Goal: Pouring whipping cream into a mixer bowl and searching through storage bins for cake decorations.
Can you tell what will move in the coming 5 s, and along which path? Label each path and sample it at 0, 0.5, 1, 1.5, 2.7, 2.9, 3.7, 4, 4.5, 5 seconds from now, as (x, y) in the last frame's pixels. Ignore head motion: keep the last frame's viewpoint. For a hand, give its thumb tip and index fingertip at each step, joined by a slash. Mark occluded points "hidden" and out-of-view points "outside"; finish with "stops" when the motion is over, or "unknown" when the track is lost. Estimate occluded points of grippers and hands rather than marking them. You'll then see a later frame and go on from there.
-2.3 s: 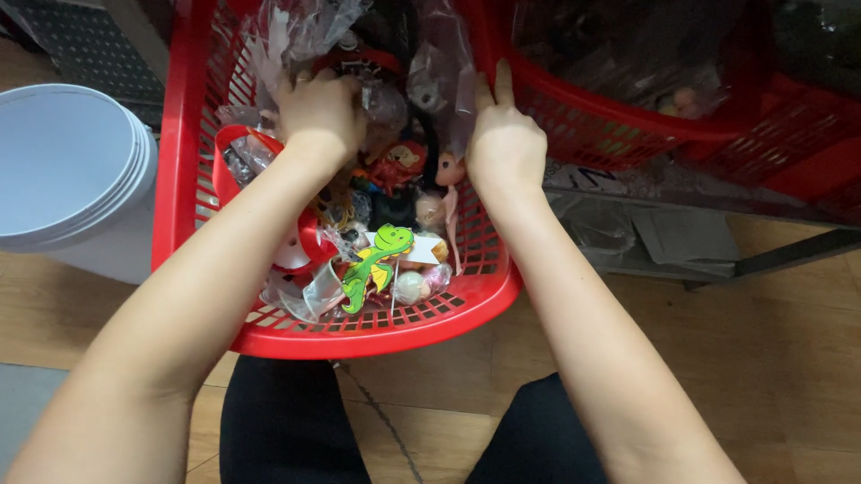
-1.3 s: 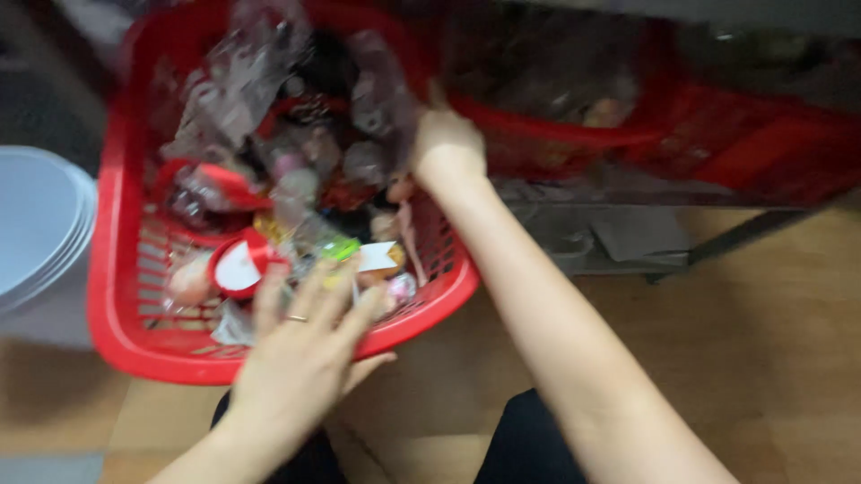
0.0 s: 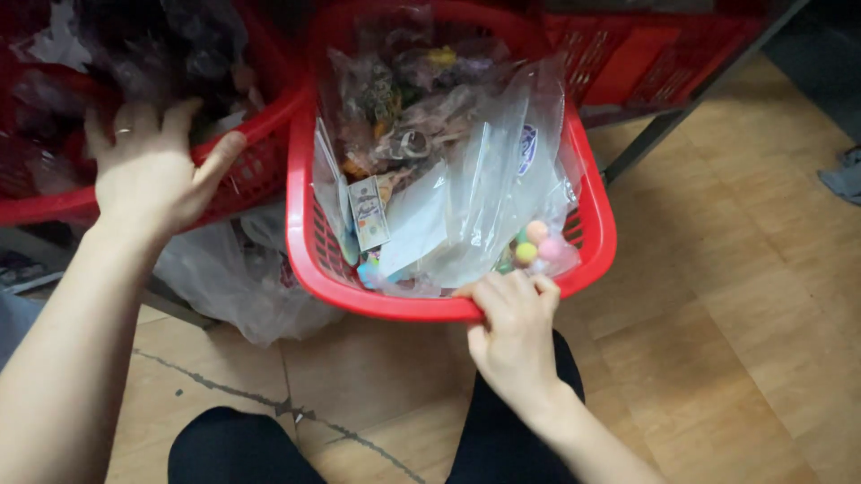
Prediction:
red basket of toy figures: (128, 94) (214, 126) stops
red basket of packaged cake toppers: (447, 168) (432, 188) (462, 186) (452, 183) stops
bag of pastel pompoms: (538, 245) (538, 245) (538, 245) (538, 245) (538, 245) (538, 245) (538, 245) (538, 245) (540, 236) (542, 226)
stack of clear packets with white cards: (464, 202) (464, 202) (432, 185) (419, 192) (431, 190) (430, 196) (416, 175) (410, 171) (423, 198) (423, 186)
left hand: (243, 144)/(195, 105) (464, 238)/(494, 193) (387, 158)/(382, 155) (392, 159)/(373, 159) (399, 192)/(372, 166) (399, 192)/(370, 167) (409, 205)/(368, 164) (411, 199)/(369, 167) (403, 190)/(369, 165) (404, 186)/(369, 159)
right hand: (478, 318)/(464, 299) (455, 347)/(451, 312) (486, 315)/(494, 294) (463, 221)/(453, 190) (434, 303)/(413, 255) (458, 288)/(475, 217) (399, 291)/(396, 248) (513, 206)/(527, 171) (471, 241)/(491, 196) (418, 271)/(441, 204)

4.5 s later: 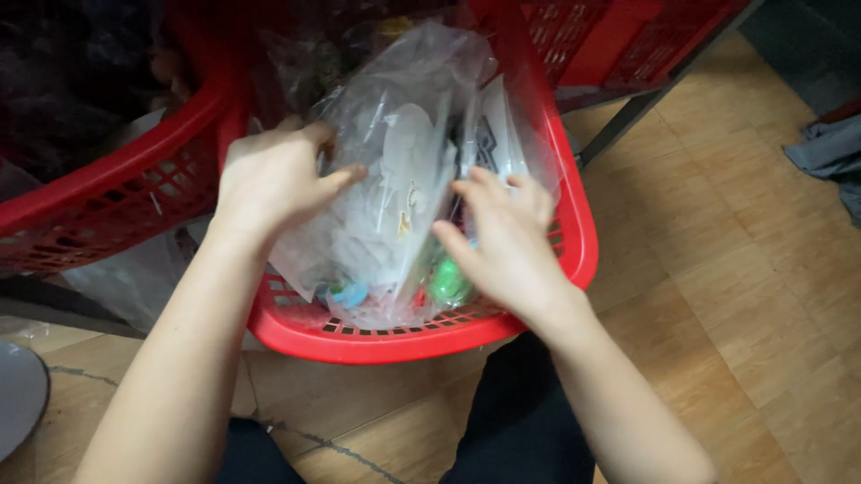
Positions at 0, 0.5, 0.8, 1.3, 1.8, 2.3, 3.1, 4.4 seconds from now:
silver Happy Birthday topper packet: (498, 134) (495, 144) (495, 144) (480, 147) (531, 9) (438, 107) (427, 136) (479, 122)
stack of clear packets with white cards: (383, 188) (380, 174) (382, 184) (387, 177) (378, 153) (348, 231) (348, 231) (362, 182)
left hand: (363, 177)/(324, 148) (363, 172)/(323, 140) (364, 170)/(323, 139) (366, 167)/(327, 135) (361, 149)/(322, 132) (323, 81)/(357, 87) (376, 116)/(378, 100) (377, 165)/(373, 113)
right hand: (439, 234)/(461, 182) (382, 268)/(405, 193) (414, 249)/(450, 184) (489, 164)/(482, 154) (580, 116)/(577, 94) (525, 120)/(533, 85) (539, 117)/(548, 83) (505, 125)/(501, 86)

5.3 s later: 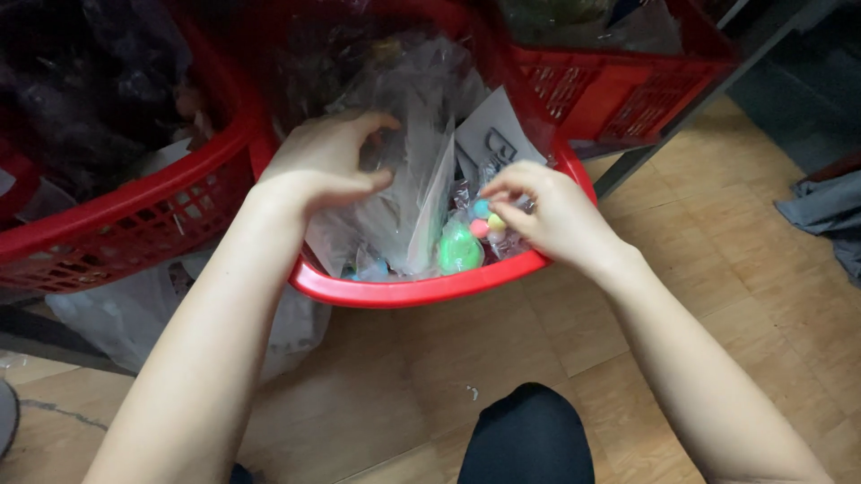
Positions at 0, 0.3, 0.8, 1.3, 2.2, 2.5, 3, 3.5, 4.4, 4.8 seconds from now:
silver Happy Birthday topper packet: (498, 141) (498, 141) (498, 141) (498, 141) (502, 139) (498, 121) hidden hidden hidden hidden
bag of pastel pompoms: (488, 218) (483, 226) hidden hidden hidden (472, 217) (466, 214) (462, 212) (428, 206) (451, 222)
stack of clear packets with white cards: (397, 181) (393, 185) (398, 193) (398, 194) (407, 172) (401, 168) (391, 163) (406, 170) (395, 167) (391, 166)
left hand: (385, 177)/(394, 122) (388, 175)/(393, 117) (391, 177)/(395, 115) (390, 178)/(393, 116) (387, 176)/(386, 105) (385, 174)/(384, 101) (381, 170)/(415, 150) (384, 168)/(422, 106) (376, 181)/(431, 156) (374, 182)/(428, 164)
right hand: (493, 210)/(487, 197) (460, 206)/(438, 174) (467, 201)/(432, 171) (524, 198)/(502, 144) (451, 205)/(487, 149) (471, 175)/(496, 156) (435, 165)/(438, 144) (467, 162)/(467, 182) (407, 216)/(419, 172) (483, 108)/(472, 97)

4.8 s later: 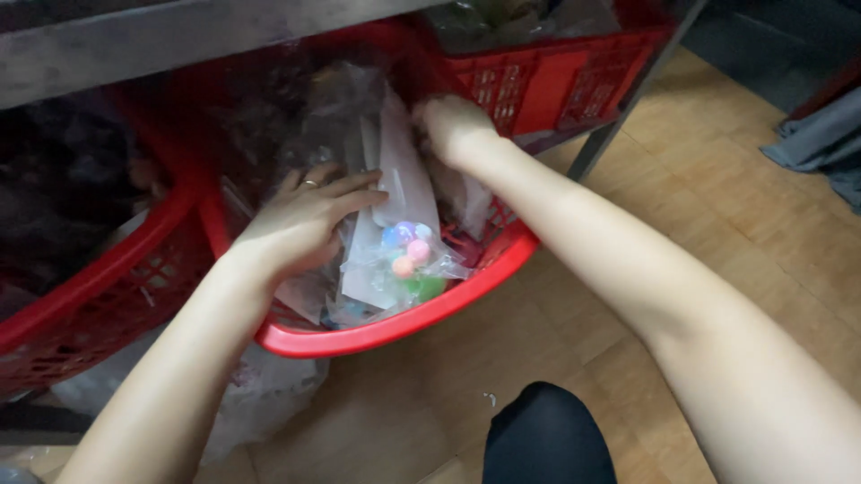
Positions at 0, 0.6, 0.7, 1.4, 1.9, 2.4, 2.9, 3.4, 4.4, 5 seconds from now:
red basket of toy figures: (81, 249) (81, 249) (81, 249) (81, 249) (81, 249) (81, 249) (81, 249) (81, 249) (81, 249) outside
red basket of packaged cake toppers: (357, 195) (357, 195) (357, 195) (357, 195) (357, 195) (357, 195) (357, 195) (357, 195) (310, 181) (307, 175)
round gold cake topper: hidden hidden hidden (448, 156) (476, 108) (501, 100) (636, 38) outside outside outside
stack of clear packets with white cards: (336, 208) (331, 212) (328, 213) (321, 217) (318, 231) (329, 234) (329, 213) (320, 201) (205, 194) (205, 194)
left hand: (332, 225)/(380, 197) (329, 232)/(379, 195) (329, 233)/(375, 198) (336, 232)/(371, 201) (335, 227)/(371, 194) (345, 224)/(367, 182) (350, 195)/(364, 142) (344, 189)/(348, 141) (121, 170)/(92, 135) (25, 303)/(12, 324)
right hand: (429, 131)/(417, 122) (432, 125)/(431, 120) (447, 139)/(443, 129) (452, 131)/(464, 103) (467, 71)/(479, 60) (528, 65)/(529, 55) (736, 16)/(709, 23) outside (320, 277)/(368, 270) (322, 255)/(363, 244)

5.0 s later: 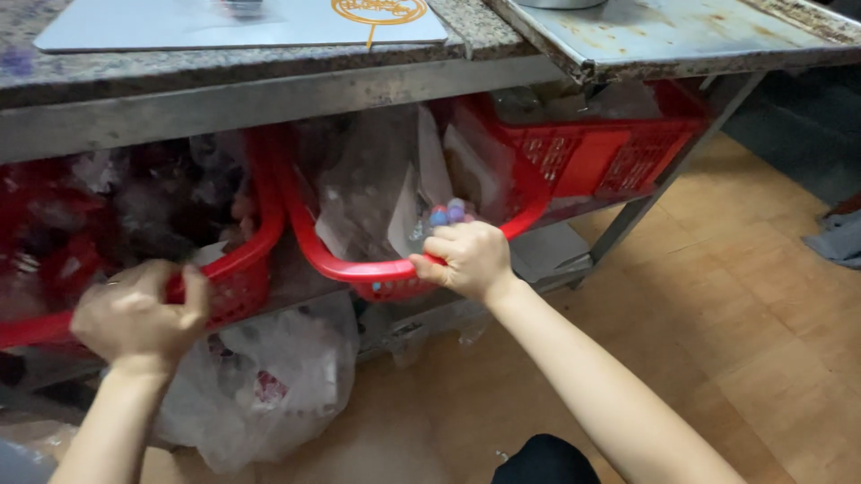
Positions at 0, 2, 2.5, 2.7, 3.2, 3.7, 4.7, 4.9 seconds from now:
red basket of toy figures: (128, 242) (347, 240) (347, 240) hidden hidden hidden hidden hidden
red basket of packaged cake toppers: (404, 199) (378, 190) stops
rectangular red crate: (599, 141) (730, 222) (744, 217) (734, 210) (716, 170) (655, 192) stops
clear bag with orange decoration: hidden (599, 244) (599, 244) (599, 244) (599, 244) (599, 244) (599, 244) (583, 258)
left hand: (187, 268)/(172, 283) (256, 282)/(255, 280) unknown
right hand: (409, 261)/(437, 257) (700, 272)/(689, 298) (704, 278)/(691, 303) (701, 276)/(688, 300) (682, 276)/(669, 301) (784, 246)/(736, 266) (611, 257)/(588, 216) (588, 257)/(570, 235)

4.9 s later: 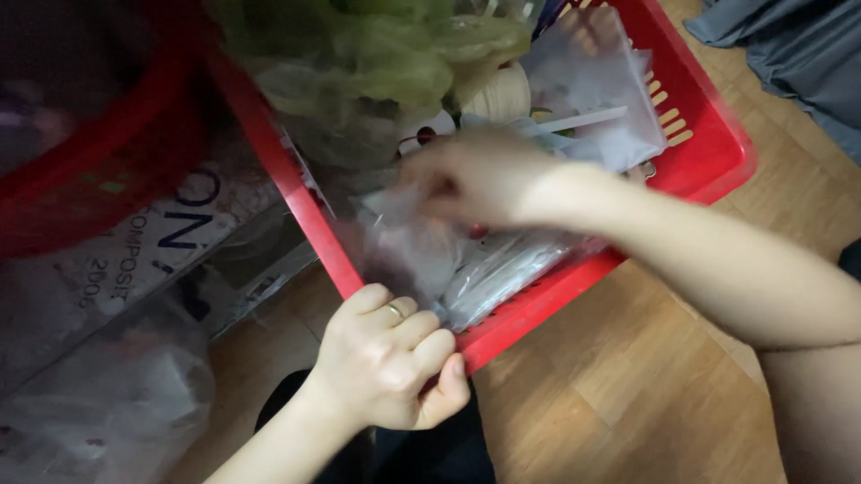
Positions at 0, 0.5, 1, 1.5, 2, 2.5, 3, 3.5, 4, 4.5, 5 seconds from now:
rectangular red crate: (478, 155) (471, 157) (472, 151) (474, 164) (476, 195) (494, 199) (477, 178) (499, 174) (490, 172) stops
clear bag with orange decoration: (410, 242) (516, 144) (504, 102) (397, 232) (416, 239) (419, 189) (473, 72) (573, 9) (579, 15) (578, 19) (558, 49)
yellow-green plastic bag: (370, 65) (370, 65) (370, 65) (370, 65) (384, 77) (432, 67) (438, 46) (494, 34) (497, 34) (495, 42) (492, 47)
left hand: (456, 354)/(417, 369) (461, 358)/(420, 374) (459, 366)/(420, 381) (452, 381)/(413, 394) (447, 396)/(414, 406) (451, 392)/(414, 404) (451, 377)/(415, 389) (456, 376)/(415, 387) (453, 375)/(417, 383) (458, 378)/(424, 384) (462, 378)/(423, 389)
right hand: (430, 221)/(405, 182) (535, 112)/(523, 91) (539, 119)/(525, 82) (452, 223)/(448, 205) (423, 135)/(431, 88) (443, 105)/(426, 76) outside outside outside outside outside

